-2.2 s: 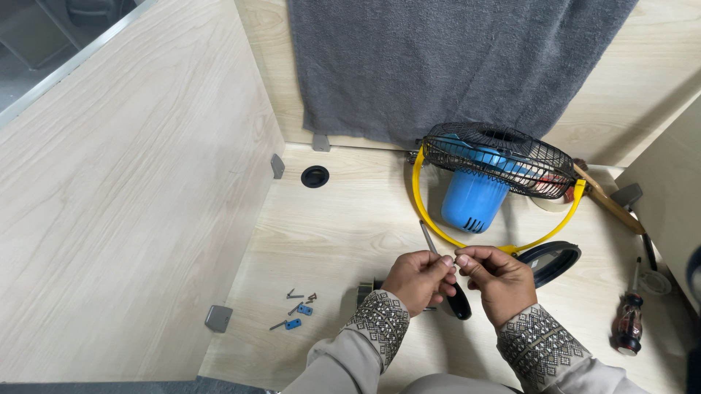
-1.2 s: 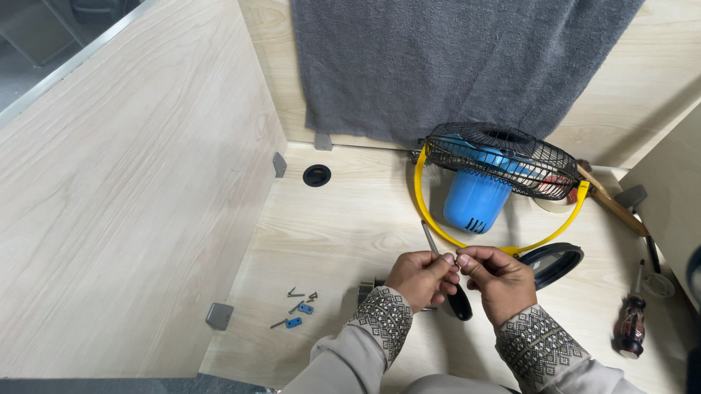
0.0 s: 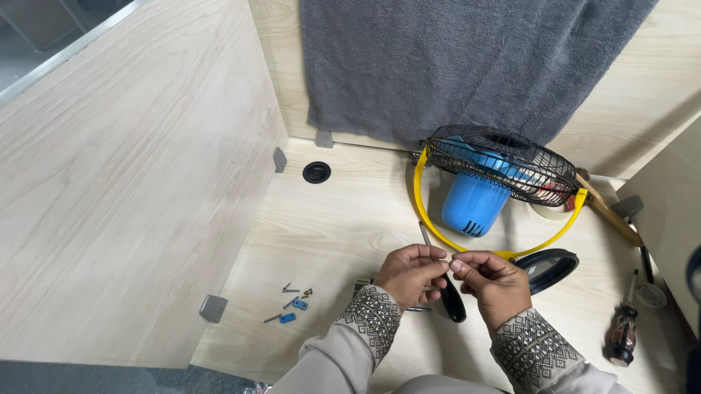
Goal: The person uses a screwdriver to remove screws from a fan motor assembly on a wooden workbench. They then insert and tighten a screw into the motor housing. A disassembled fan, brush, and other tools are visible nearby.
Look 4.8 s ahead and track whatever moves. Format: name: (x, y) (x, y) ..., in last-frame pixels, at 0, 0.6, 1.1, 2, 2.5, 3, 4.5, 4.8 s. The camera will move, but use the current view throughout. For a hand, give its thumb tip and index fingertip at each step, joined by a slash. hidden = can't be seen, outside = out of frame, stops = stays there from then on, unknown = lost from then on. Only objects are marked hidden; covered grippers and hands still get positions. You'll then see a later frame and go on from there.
metal fan motor: (363, 287) (363, 287) (363, 287) (363, 287) (363, 287) (363, 287) (378, 312) (381, 307)
black-handled screwdriver: (447, 288) (447, 288) (447, 288) (447, 288) (447, 288) (447, 288) (447, 288) (433, 282)
long silver screw: (448, 262) (447, 265) (445, 269) (276, 248) (246, 303) (241, 313) (247, 310) (247, 310)
left hand: (443, 265)/(443, 261) (445, 268)/(449, 273) (443, 272)/(444, 266) (275, 254)/(269, 252) (251, 308)/(244, 308) (246, 315)/(234, 314) (408, 318)/(382, 261) (409, 309)/(380, 254)
right hand: (456, 265)/(455, 260) (454, 267)/(453, 263) (455, 265)/(452, 266) (461, 251)/(451, 278) (451, 254)/(445, 275) (449, 257)/(443, 277) (407, 334)/(406, 280) (430, 316)/(431, 272)

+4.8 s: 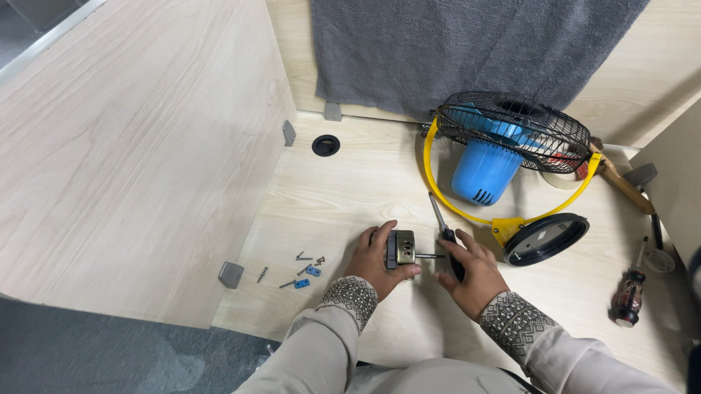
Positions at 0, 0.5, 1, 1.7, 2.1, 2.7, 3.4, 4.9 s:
metal fan motor: (401, 248) (401, 248) (404, 245) (395, 244) (393, 234) stops
black-handled screwdriver: (448, 236) (452, 243) (462, 248) (458, 246) (457, 254) stops
left hand: (420, 273)/(391, 220) (418, 285)/(386, 215) (410, 280)/(400, 214) (412, 259)/(381, 222) (406, 232)/(377, 203) (402, 264)/(386, 201) (389, 265)/(391, 204) (390, 265)/(391, 204)
right hand: (440, 281)/(441, 239) (456, 294)/(452, 254) (477, 271)/(480, 263) (466, 270)/(470, 254) (471, 277)/(469, 262) (476, 280)/(474, 266) stops

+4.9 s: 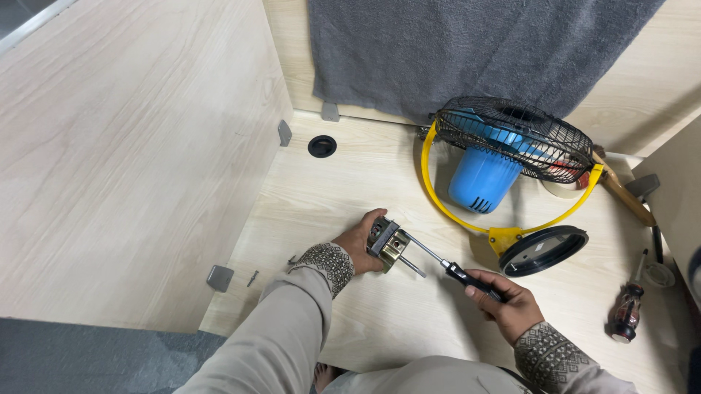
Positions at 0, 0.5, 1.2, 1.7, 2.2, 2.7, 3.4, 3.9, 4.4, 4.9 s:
left hand: (385, 273)/(386, 210) (386, 274)/(384, 211) (385, 273)/(385, 211) (406, 261)/(383, 211) (404, 266)/(389, 216) (404, 265)/(391, 210) (406, 265)/(394, 216) (405, 265)/(388, 210) (406, 266)/(391, 217) (408, 265)/(377, 192)

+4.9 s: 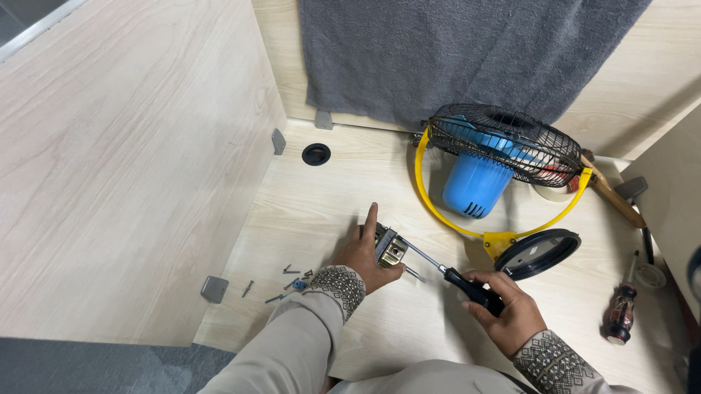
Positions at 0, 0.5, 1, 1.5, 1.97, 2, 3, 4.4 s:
metal fan motor: (390, 247) (389, 247) (390, 249) (389, 249) (390, 249) (390, 249) (387, 250) (396, 290)
black-handled screwdriver: (451, 275) (449, 280) (449, 279) (448, 279) (452, 277) (452, 277) (454, 277) (421, 266)
left hand: (403, 271)/(372, 200) (397, 275)/(383, 220) (402, 275)/(389, 219) (399, 273)/(379, 206) (399, 275)/(379, 207) (399, 275)/(379, 206) (402, 269)/(370, 217) (420, 318)/(382, 264)
right hand: (464, 309)/(466, 277) (462, 315)/(463, 283) (462, 314)/(460, 282) (461, 311)/(462, 283) (464, 309)/(467, 280) (463, 309)/(467, 281) (463, 308)/(470, 281) (412, 287)/(409, 276)

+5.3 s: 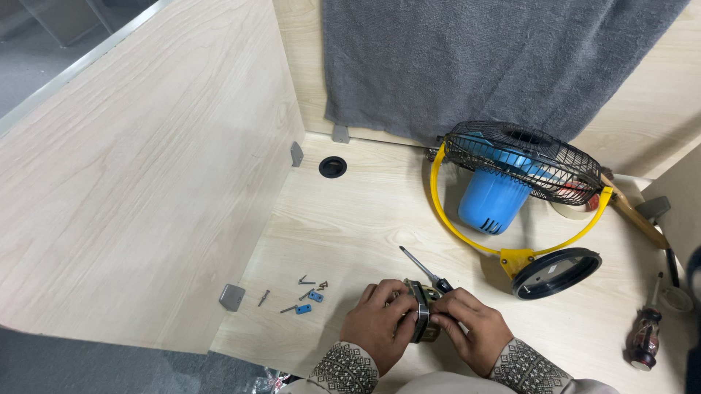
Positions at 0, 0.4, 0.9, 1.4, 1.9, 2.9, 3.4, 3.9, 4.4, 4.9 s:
left hand: (411, 319)/(411, 308) (413, 315)/(414, 299) (409, 313)/(410, 299) (408, 305)/(404, 297) (408, 299)/(400, 293) (411, 299)/(410, 293) (413, 297)/(410, 292) (415, 312)/(415, 297) (416, 310)/(413, 297) (416, 302)/(412, 296)
right hand: (437, 321)/(437, 310) (438, 315)/(436, 305) (434, 316)/(430, 303) (432, 317)/(424, 302) (432, 314)/(418, 295) (438, 316)/(423, 296) stops

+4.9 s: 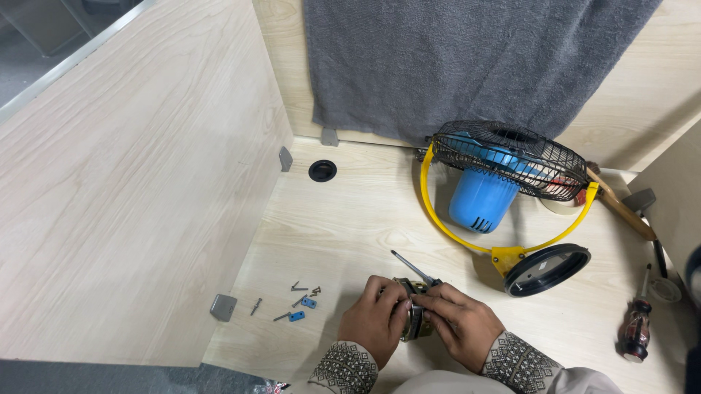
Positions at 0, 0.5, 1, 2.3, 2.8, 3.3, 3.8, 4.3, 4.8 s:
long silver screw: (415, 305) (414, 305) (415, 304) (415, 306) (413, 309) (416, 309) (420, 311) (433, 308) (422, 301)
left hand: (406, 303)/(402, 298) (406, 313)/(404, 299) (405, 300)/(402, 293) (404, 317)/(400, 307) (403, 314)/(399, 306) (404, 317)/(402, 306) (401, 318)/(400, 307) (404, 310)/(400, 302) (409, 298)/(405, 292)
right hand: (429, 317)/(415, 298) (429, 317)/(415, 299) (428, 316)/(414, 298) (426, 316)/(414, 300) (428, 317)/(416, 302) (429, 316)/(419, 303) (434, 321)/(430, 309) (443, 320)/(434, 303) (432, 312)/(425, 301)

